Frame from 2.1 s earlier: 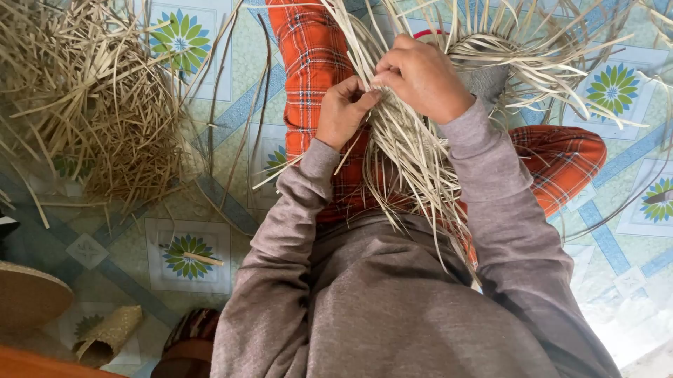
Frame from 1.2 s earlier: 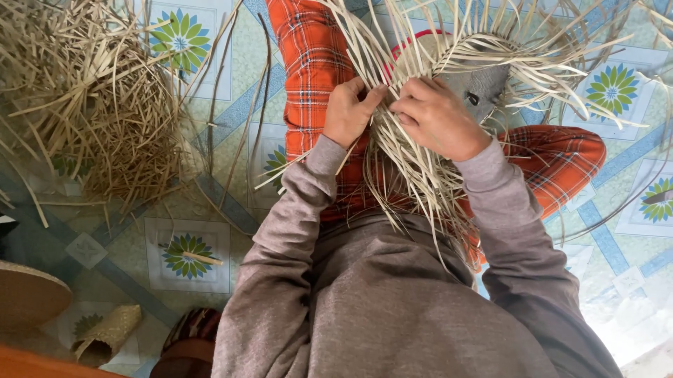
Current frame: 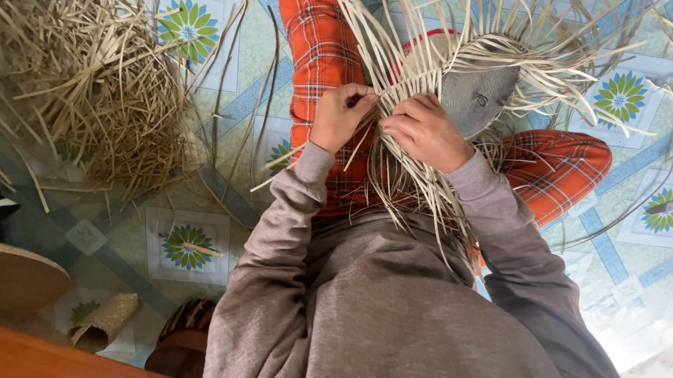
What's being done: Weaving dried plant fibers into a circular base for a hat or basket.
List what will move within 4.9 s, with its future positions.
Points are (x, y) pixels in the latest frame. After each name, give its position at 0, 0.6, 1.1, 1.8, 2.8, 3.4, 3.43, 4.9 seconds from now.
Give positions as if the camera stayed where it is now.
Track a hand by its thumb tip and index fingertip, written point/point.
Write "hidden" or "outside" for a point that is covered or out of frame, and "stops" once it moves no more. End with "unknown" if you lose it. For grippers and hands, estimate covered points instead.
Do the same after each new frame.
left hand: (373, 100)/(377, 94) (371, 106)/(374, 97) (376, 97)/(374, 97) (379, 93)/(381, 99) (383, 96)/(380, 95) (383, 95)/(384, 97) (385, 97)/(386, 98) (399, 83)/(397, 72)
right hand: (382, 127)/(382, 123) (384, 93)/(384, 93) (388, 79)/(385, 83) (404, 98)/(398, 107) (389, 86)/(394, 74) (402, 97)/(401, 102) (403, 98)/(402, 103) (429, 97)/(399, 68)

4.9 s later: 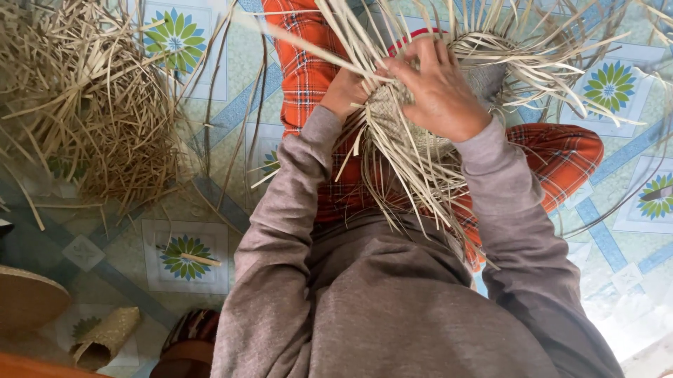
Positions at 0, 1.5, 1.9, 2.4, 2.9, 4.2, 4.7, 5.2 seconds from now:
partly woven straw basket on a grey round mold: (436, 100) (443, 101) (442, 99) (445, 99) (451, 97) (453, 90) (437, 88) (440, 88)
left hand: (387, 79)/(384, 69) (363, 99)/(363, 106) (358, 116)/(356, 109) (421, 61)/(386, 78) (417, 77)/(411, 76) (421, 69)/(411, 71) (421, 59)/(397, 65) (414, 44)/(393, 57)
right hand: (416, 91)/(384, 64) (393, 133)/(390, 132) (385, 109)/(382, 105) (388, 141)/(387, 138) (431, 56)/(434, 57) (441, 34)/(444, 53) (423, 42)/(424, 40) (422, 61)/(424, 51)

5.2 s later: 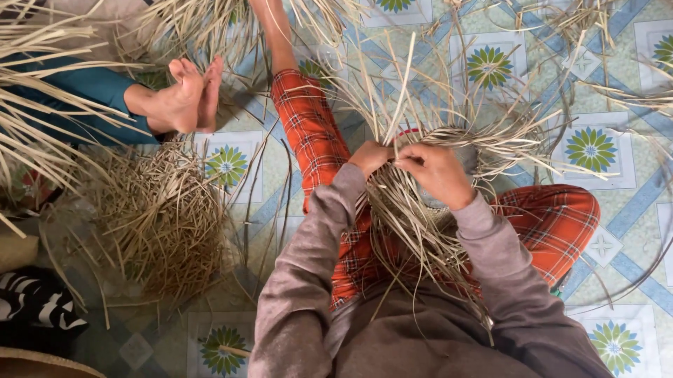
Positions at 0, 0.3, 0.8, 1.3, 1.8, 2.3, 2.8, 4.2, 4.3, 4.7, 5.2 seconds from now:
left hand: (403, 151)/(391, 161) (413, 159)/(397, 154) (401, 170)/(394, 159) (395, 148)/(395, 155) (375, 178)/(377, 178) (379, 178)/(370, 186) (377, 178)/(375, 182) (377, 176)/(379, 179) (380, 176)/(381, 184) (384, 185)/(378, 178) (388, 183)/(377, 181)
right hand: (398, 165)/(398, 159) (364, 201)/(357, 200) (397, 164)/(400, 163) (400, 162)/(405, 164) (401, 160)/(400, 166) (388, 166)/(392, 169) (421, 197)/(409, 156) (393, 175)/(395, 182) (392, 174)/(394, 182) (382, 163)/(386, 162) (396, 176)/(392, 180)

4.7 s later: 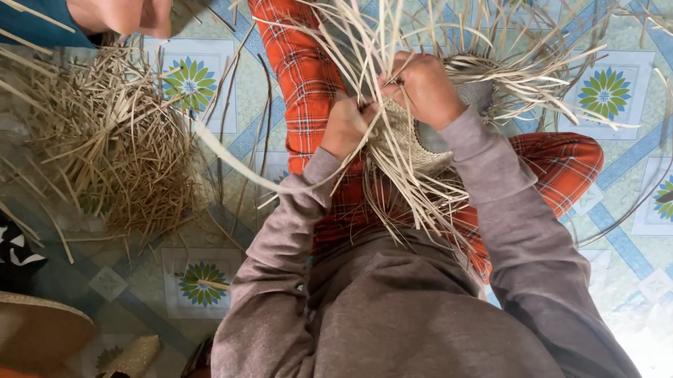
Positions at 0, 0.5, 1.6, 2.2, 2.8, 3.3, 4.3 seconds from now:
partly woven straw basket on a grey round mold: (431, 116) (431, 113) (428, 109) (425, 108) (424, 108) (413, 102) (417, 108)
left hand: (380, 116)/(373, 107) (384, 113)/(370, 111) (382, 92)/(389, 79) (380, 104)/(384, 86) (380, 102)/(383, 85) (373, 85)/(366, 72) (384, 86)/(361, 103)
right hand: (381, 88)/(387, 88) (396, 105)/(391, 110) (396, 105)/(403, 109) (386, 71)/(390, 76) (392, 85)/(394, 86) (392, 95)/(387, 91) (378, 73)/(390, 63)

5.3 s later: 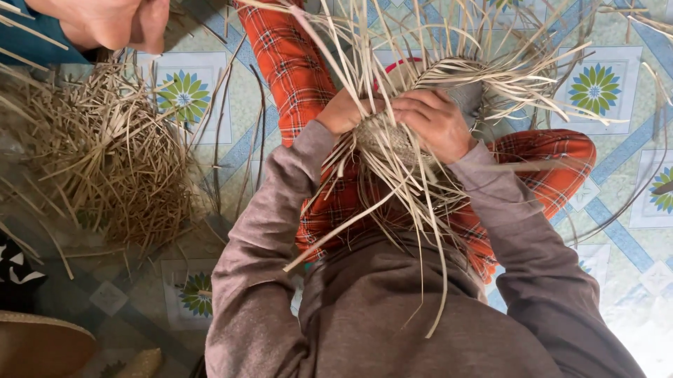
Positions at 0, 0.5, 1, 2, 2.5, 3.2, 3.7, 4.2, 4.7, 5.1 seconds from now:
partly woven straw basket on a grey round mold: (419, 116) (417, 120) (419, 121) (413, 119) (407, 102) (396, 112) (399, 117) (402, 111) (412, 124) (415, 114)
left hand: (385, 103)/(385, 95) (381, 109)/(381, 100) (391, 104)/(375, 107) (384, 104)/(373, 111) (383, 70)/(379, 65) (375, 77)/(365, 88) (380, 76)/(370, 88) (380, 78)/(377, 76) (379, 93)/(391, 75) (391, 84)/(376, 86)
right hand: (397, 116)/(395, 113) (387, 80)/(397, 78) (398, 99)/(401, 105) (393, 82)/(392, 83) (393, 75)/(404, 71) (382, 65)/(386, 65) (394, 101)/(392, 97) (395, 60)/(400, 57) (397, 113)/(371, 136) (423, 74)/(417, 90)

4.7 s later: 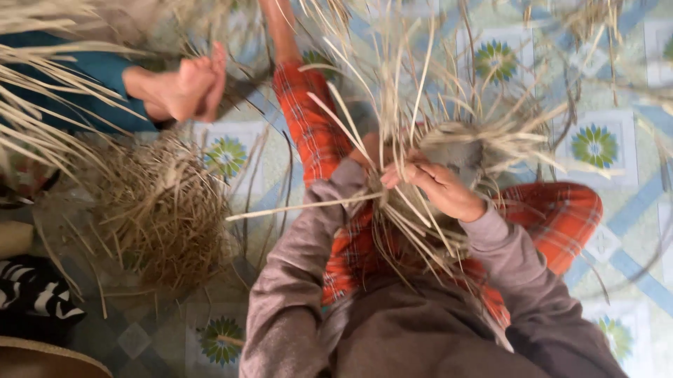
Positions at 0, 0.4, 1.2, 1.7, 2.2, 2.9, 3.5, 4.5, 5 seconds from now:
left hand: (400, 152)/(410, 137) (409, 144)/(396, 146) (409, 148)/(406, 147) (408, 152)/(407, 150) (411, 156)/(411, 151) (415, 152)/(406, 156) (418, 149)/(403, 156) (415, 151)/(409, 156) (408, 152)/(389, 166)
right hand: (412, 167)/(390, 186) (436, 137)/(431, 150) (415, 148)/(418, 139) (411, 132)/(418, 131) (414, 131)/(419, 128) (437, 150)/(440, 152) (429, 107)/(432, 113) (559, 86)/(576, 66) (412, 145)/(417, 146)

